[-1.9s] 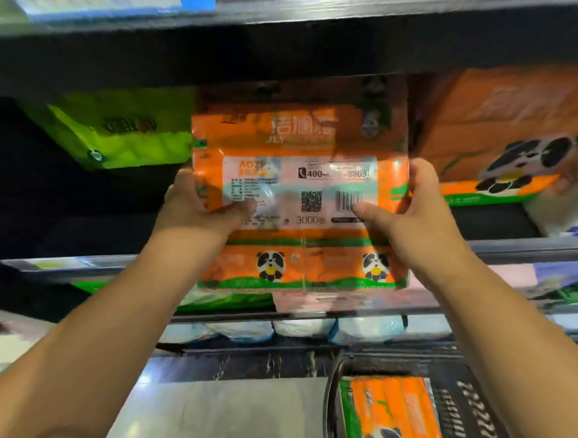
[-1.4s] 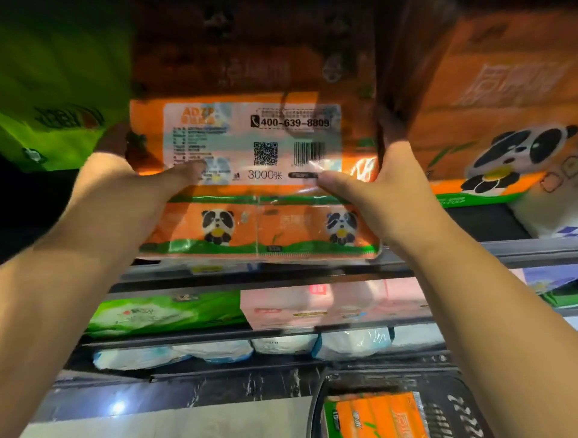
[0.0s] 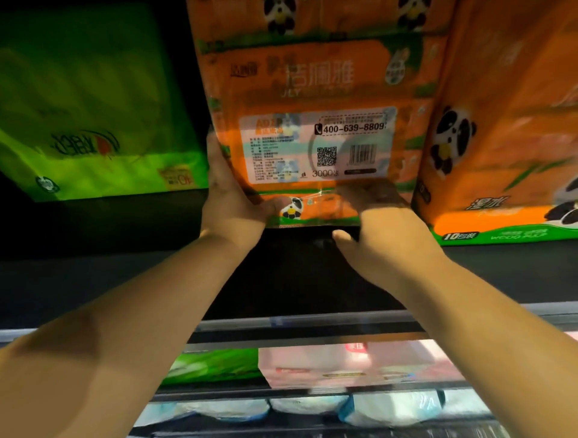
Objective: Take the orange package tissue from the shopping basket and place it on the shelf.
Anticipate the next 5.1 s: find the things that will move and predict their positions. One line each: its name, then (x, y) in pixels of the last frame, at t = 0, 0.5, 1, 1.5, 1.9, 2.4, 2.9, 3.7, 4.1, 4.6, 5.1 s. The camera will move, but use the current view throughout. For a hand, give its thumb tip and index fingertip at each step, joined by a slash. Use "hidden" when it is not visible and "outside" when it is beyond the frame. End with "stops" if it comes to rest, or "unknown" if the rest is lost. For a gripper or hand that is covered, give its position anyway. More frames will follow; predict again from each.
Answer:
orange panda tissue pack: (316, 108) (308, 100) (293, 100) (296, 91) (295, 95) (292, 153) stops
left hand: (285, 200)/(212, 128) (270, 182)/(223, 121) (258, 175)/(219, 135) (271, 179)/(247, 130) (264, 201)/(253, 138) (278, 211)/(276, 155) outside/(404, 384) outside outside outside outside
right hand: (336, 227)/(349, 208) (333, 197)/(320, 154) (316, 188)/(323, 155) (323, 190)/(327, 153) (317, 195)/(319, 146) (317, 198)/(337, 156) outside/(474, 388) outside outside outside outside

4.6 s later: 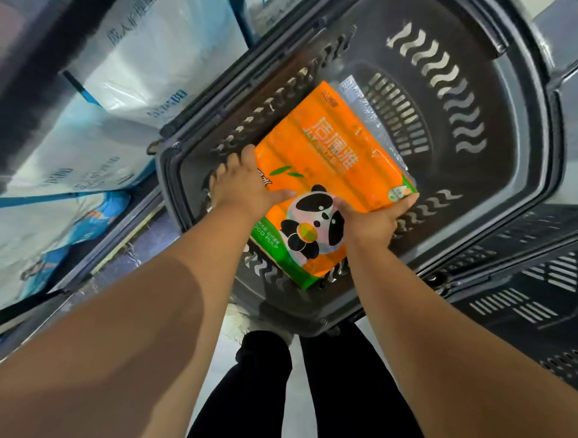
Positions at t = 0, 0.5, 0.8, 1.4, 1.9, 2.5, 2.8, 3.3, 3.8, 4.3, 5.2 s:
orange panda tissue pack: (323, 182) (335, 181) (327, 195) hidden hidden hidden hidden hidden hidden hidden hidden
left hand: (293, 188)/(248, 142) (288, 199)/(213, 149) (271, 220)/(148, 150) unknown
right hand: (338, 196)/(418, 196) (348, 207)/(474, 184) (362, 254)/(518, 224) unknown

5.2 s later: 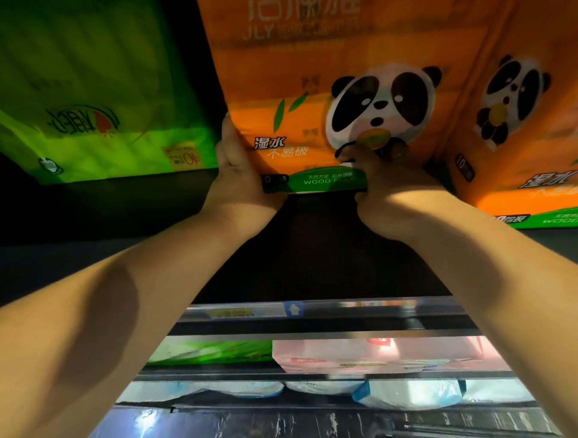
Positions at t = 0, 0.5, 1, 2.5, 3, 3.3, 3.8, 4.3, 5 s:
orange panda tissue pack: (339, 86) (294, 64) stops
orange panda tissue pack: outside outside outside outside outside outside outside outside (393, 263)
left hand: (288, 187)/(233, 108) (289, 252)/(263, 179) outside/(387, 426) outside outside outside outside unknown
right hand: (359, 189)/(341, 139) (351, 244)/(366, 194) outside outside outside outside outside unknown

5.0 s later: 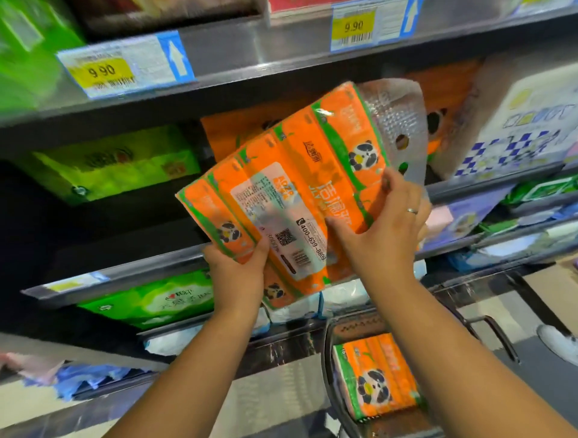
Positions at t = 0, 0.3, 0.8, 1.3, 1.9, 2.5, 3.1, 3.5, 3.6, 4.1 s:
orange panda tissue pack: (289, 194) (287, 204) (290, 183) (300, 183) (269, 168) (269, 145) (267, 139) (269, 143) (269, 147) (252, 149)
left hand: (264, 234)/(233, 237) (264, 243)/(239, 251) (274, 224)/(230, 240) (262, 204)/(215, 179) (241, 201)/(194, 187) (240, 178)/(217, 169) (259, 184)/(208, 166) (266, 184)/(209, 164) (269, 193)/(211, 175) (352, 285)/(345, 258)
right hand: (330, 212)/(387, 168) (307, 187)/(337, 132) (308, 170)/(377, 128) (326, 187)/(362, 167) (299, 186)/(328, 148) (295, 163)/(327, 147) (306, 184)/(311, 174) (297, 184)/(310, 168) (296, 186)/(308, 172) (377, 281)/(383, 259)

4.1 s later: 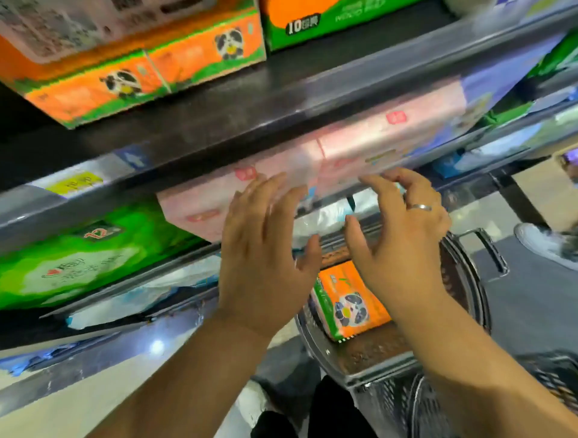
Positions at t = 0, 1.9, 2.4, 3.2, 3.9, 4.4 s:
orange panda tissue pack: (350, 298) (357, 293) (365, 293) (411, 295) (420, 147) outside
left hand: (313, 236)/(297, 192) (340, 292)/(329, 268) (358, 287)/(346, 260) (368, 296)/(312, 250) (298, 211)/(113, 133) (270, 62)/(86, 36)

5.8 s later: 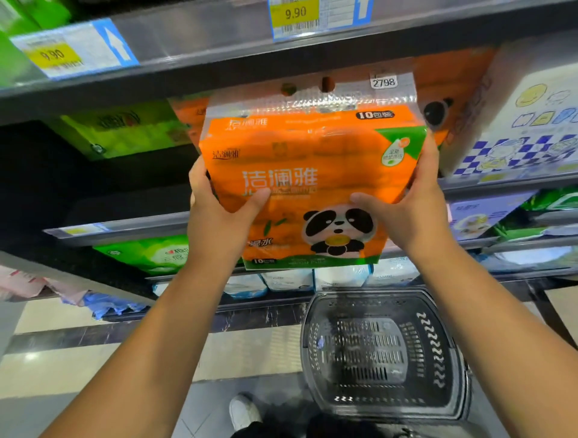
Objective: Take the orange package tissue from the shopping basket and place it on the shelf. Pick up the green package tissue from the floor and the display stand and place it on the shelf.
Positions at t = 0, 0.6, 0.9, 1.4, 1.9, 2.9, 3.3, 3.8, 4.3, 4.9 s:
orange panda tissue pack: (309, 185) (313, 151) (314, 131) (317, 140) (333, 135) (329, 145) (329, 145) hidden hidden hidden
left hand: (267, 184)/(213, 152) (238, 182)/(161, 129) (257, 180)/(196, 149) (271, 145)/(222, 108) (278, 143)/(244, 121) (241, 182)/(192, 130) outside unknown
right hand: (352, 193)/(411, 127) (375, 174)/(463, 88) (382, 159)/(447, 102) (363, 146)/(414, 91) (374, 138)/(413, 104) (324, 178)/(360, 118) (55, 250)/(76, 164) outside unknown

